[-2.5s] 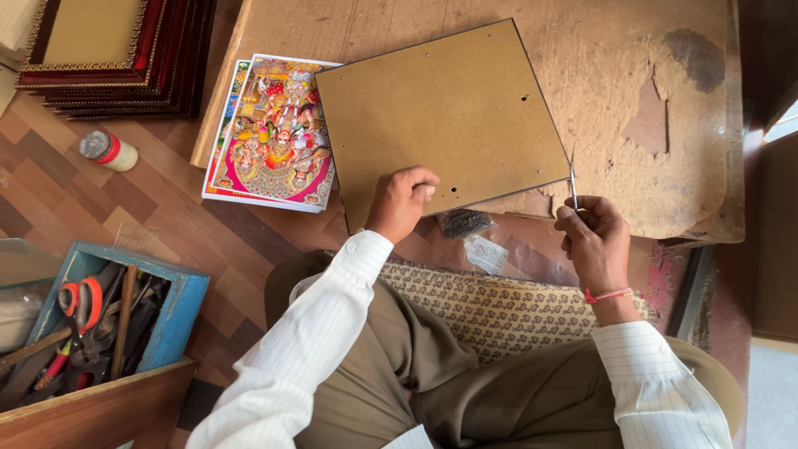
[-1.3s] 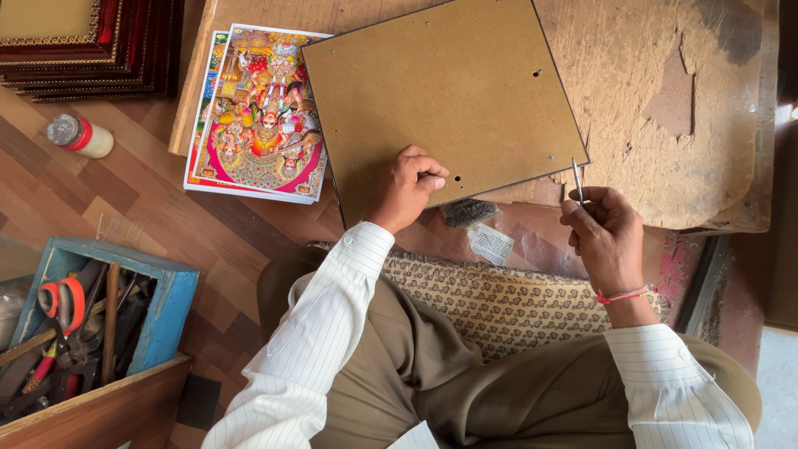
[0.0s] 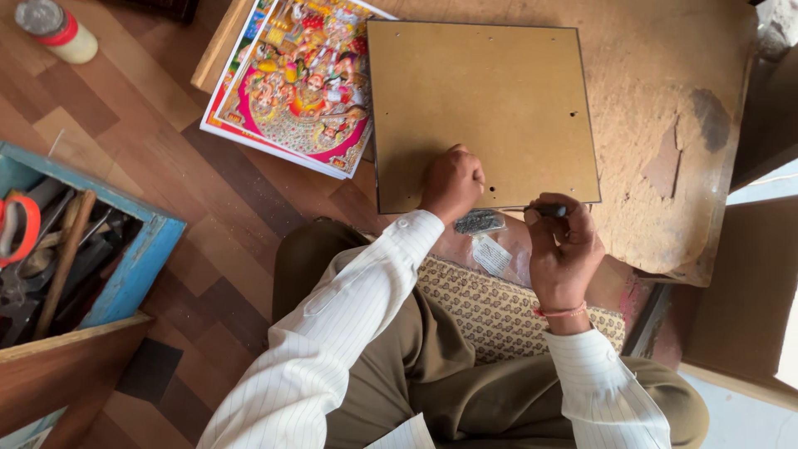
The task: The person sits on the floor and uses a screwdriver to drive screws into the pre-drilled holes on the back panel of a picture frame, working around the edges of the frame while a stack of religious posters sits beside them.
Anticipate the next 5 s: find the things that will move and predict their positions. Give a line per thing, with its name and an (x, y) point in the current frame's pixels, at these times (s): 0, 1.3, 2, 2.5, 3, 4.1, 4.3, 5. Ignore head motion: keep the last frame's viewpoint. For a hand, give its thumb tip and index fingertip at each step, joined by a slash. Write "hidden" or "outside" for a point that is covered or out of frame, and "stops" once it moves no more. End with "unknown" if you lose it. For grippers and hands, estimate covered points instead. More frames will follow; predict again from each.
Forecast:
screwdriver with dark handle: (544, 210) (520, 183) (524, 184) (517, 185) (516, 185) (529, 172) stops
left hand: (475, 180)/(476, 185) (486, 185)/(493, 193) (481, 189)/(491, 196) (487, 185)/(491, 194) (492, 187)/(494, 195) (516, 187)/(516, 183) (514, 187)/(513, 183) (512, 188)/(505, 188)
right hand: (531, 215)/(543, 200) (531, 185)/(534, 147) (523, 181)/(538, 160) (519, 178)/(532, 153) (517, 181)/(530, 147) (520, 165)/(530, 165) (520, 170)/(530, 148) (533, 167)/(534, 155)

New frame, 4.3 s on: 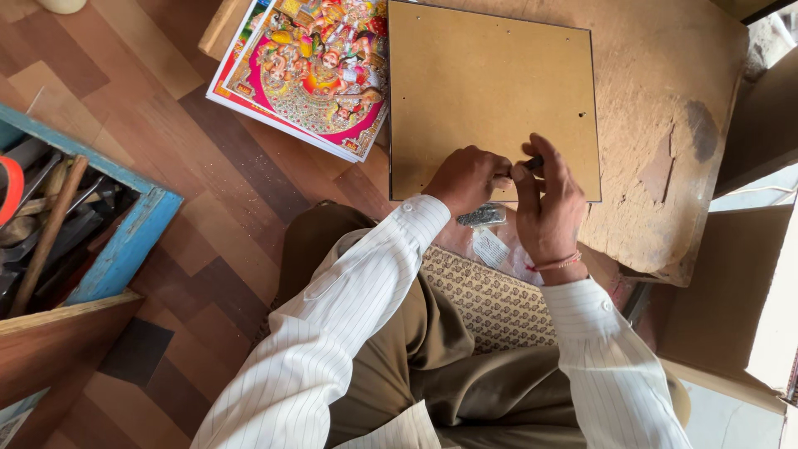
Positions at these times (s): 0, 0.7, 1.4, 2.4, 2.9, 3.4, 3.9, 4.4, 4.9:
picture frame with brown back panel: (494, 106) (493, 107) (493, 106) (493, 108) (494, 108) (494, 107) (493, 106) (495, 109) (521, 104)
screwdriver with dark handle: (526, 166) (525, 169) (522, 168) (525, 166) (520, 166) (519, 170) (522, 172) (594, 227) (522, 264)
left hand: (510, 182)/(509, 178) (507, 183)/(501, 183) (513, 182)/(501, 178) (510, 185)/(503, 178) (510, 185)/(504, 176) (509, 186)/(502, 178) (509, 183)/(504, 178) (411, 140)/(391, 121) (424, 167)/(416, 156)
right hand: (522, 166)/(535, 145) (534, 164)/(537, 152) (524, 158)/(528, 141) (524, 162)/(535, 146) (525, 165)/(533, 135) (521, 166)/(526, 162) (525, 164)/(533, 164) (611, 211)/(610, 212) (542, 240)/(531, 236)

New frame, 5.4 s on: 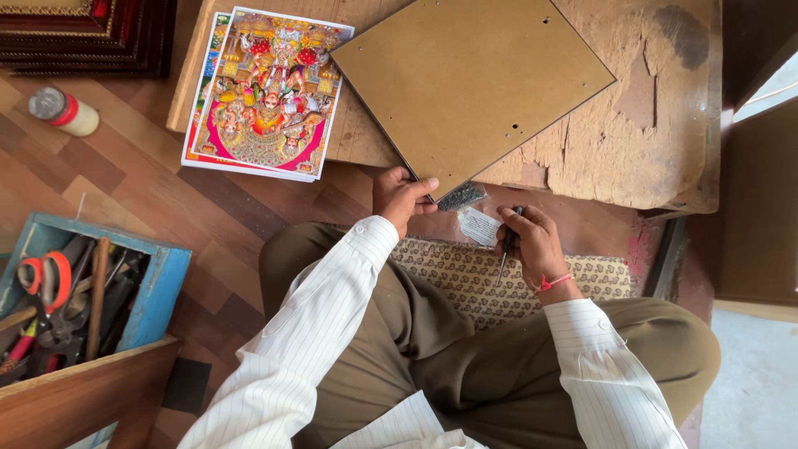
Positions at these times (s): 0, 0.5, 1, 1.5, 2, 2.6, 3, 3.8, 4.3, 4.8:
screwdriver with dark handle: (507, 242) (515, 239) (516, 239) (506, 227) (469, 205) (508, 229) (516, 234) (513, 231) (513, 230) (517, 240)
left hand: (435, 179)/(427, 180) (432, 212)/(430, 206) (429, 211)/(432, 207) (426, 207)/(434, 190) (421, 191)/(411, 167) (450, 194)/(440, 181) (443, 193)/(436, 185) (436, 211)/(433, 208) (437, 188)/(439, 184) (440, 179)/(438, 176)
right hand: (508, 210)/(501, 214) (531, 198)/(520, 196) (528, 193)/(515, 193) (513, 195)/(508, 201) (475, 183)/(467, 190) (514, 196)/(505, 204) (519, 195)/(511, 199) (515, 192)/(507, 194) (508, 195)/(505, 197) (513, 205)/(509, 207)

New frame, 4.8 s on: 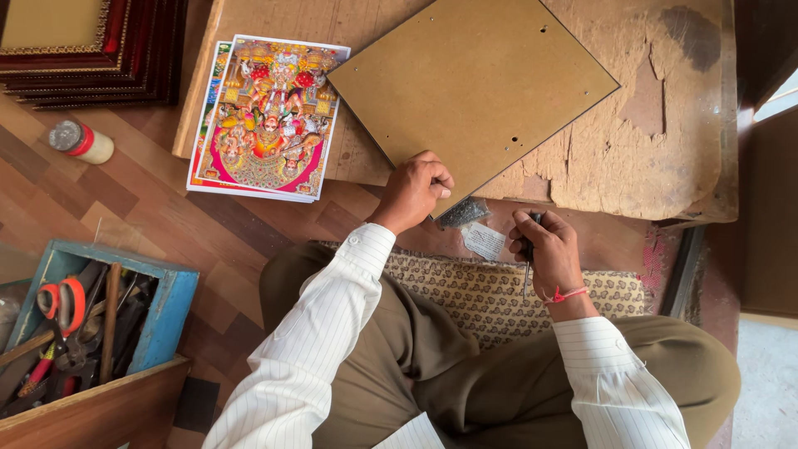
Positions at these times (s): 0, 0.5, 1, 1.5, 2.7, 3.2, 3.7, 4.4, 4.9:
picture frame with brown back panel: (471, 87) (470, 87) (470, 89) (474, 89) (482, 77) (486, 76) (489, 75) (494, 73) (497, 76)
screwdriver with dark handle: (527, 251) (529, 254) (529, 256) (548, 218) (513, 176) (515, 173) (516, 174) (514, 177) (528, 166)
left hand: (446, 190)/(444, 187) (442, 184)/(444, 178) (449, 189)/(445, 187) (460, 179)/(459, 174) (485, 178)/(492, 183) (487, 179)/(495, 183) (487, 179)/(495, 183) (489, 174)/(496, 178) (502, 184)/(485, 189)
right hand: (522, 215)/(518, 217) (523, 217)/(518, 219) (521, 217)/(517, 219) (536, 210)/(543, 186) (521, 170)/(511, 145) (528, 166)/(518, 141) (529, 167)/(518, 144) (522, 168)/(517, 159) (517, 158)/(548, 162)

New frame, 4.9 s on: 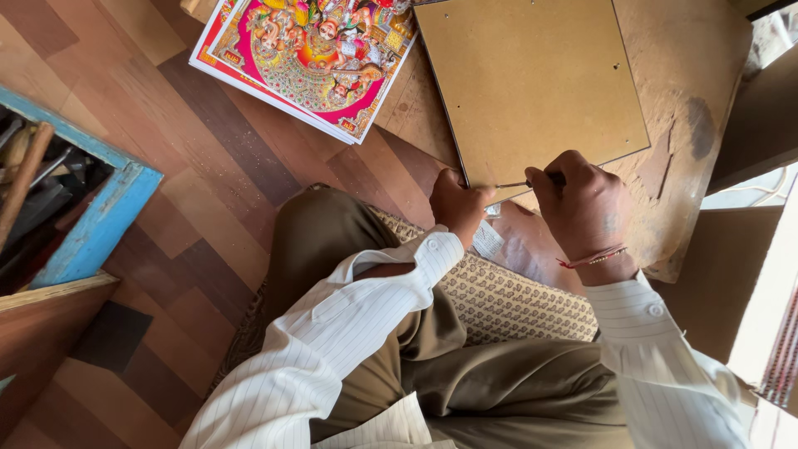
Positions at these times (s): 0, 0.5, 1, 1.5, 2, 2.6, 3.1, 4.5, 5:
picture frame with brown back panel: (534, 85) (533, 103) (534, 135) (536, 132) (536, 134) (535, 136) (541, 137) stops
screwdriver with dark handle: (534, 182) (551, 224) (574, 264) (574, 261) (583, 268) (585, 270) (598, 268) stops
left hand: (493, 187)/(473, 185) (515, 218)/(500, 215) (537, 256)/(530, 262) (538, 258)/(536, 271) (544, 265)/(536, 281) (559, 297)/(557, 302) (575, 269)/(569, 268) (550, 262)/(542, 273) (551, 261)/(544, 269)
right hand: (528, 171)/(552, 185) (546, 225)/(556, 229) (579, 277)/(577, 271) (582, 270)/(577, 262) (585, 261)/(580, 277) (590, 272)/(589, 272) (603, 281)/(594, 264) (622, 291)/(596, 261) (605, 263)/(601, 260)

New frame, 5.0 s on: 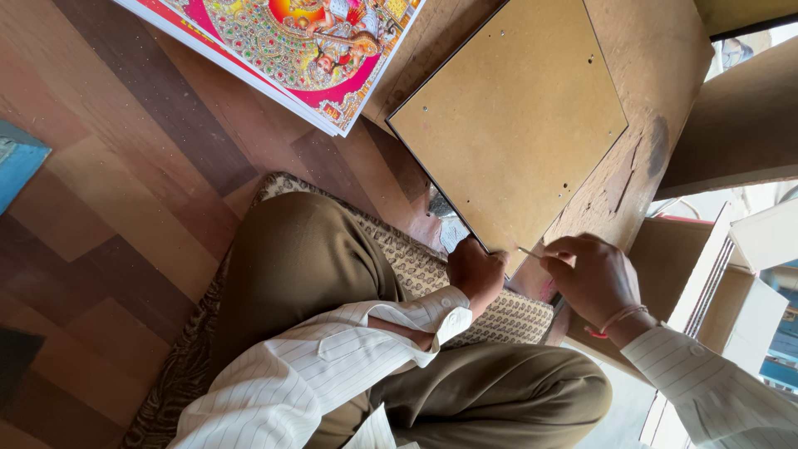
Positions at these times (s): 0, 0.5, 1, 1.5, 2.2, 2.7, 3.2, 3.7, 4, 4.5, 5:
picture frame with brown back panel: (511, 123) (512, 126) (514, 124) (514, 125) (513, 124) (515, 124) (513, 124) (512, 120) (512, 122) (511, 120) (480, 105)
screwdriver with dark handle: (544, 259) (544, 263) (545, 256) (553, 265) (545, 260) (547, 259) (552, 262) (546, 258) (546, 256) (547, 258) (510, 258)
left hand: (503, 252)/(494, 258) (500, 253)/(492, 261) (503, 250)/(494, 258) (502, 252)/(491, 259) (502, 253)/(496, 265) (504, 253)/(497, 257) (501, 251)/(496, 259) (504, 247)/(494, 258) (503, 247)/(493, 257) (501, 244)/(490, 256) (436, 152)/(421, 162)
right hand: (552, 260)/(548, 256) (553, 270)/(550, 262) (550, 285)/(544, 254) (555, 262)/(550, 257) (548, 260)/(544, 256) (562, 281)/(548, 268) (550, 258)/(544, 257) (544, 263)/(540, 254) (544, 261)/(541, 251) (544, 255)/(540, 254) (490, 250)/(489, 247)

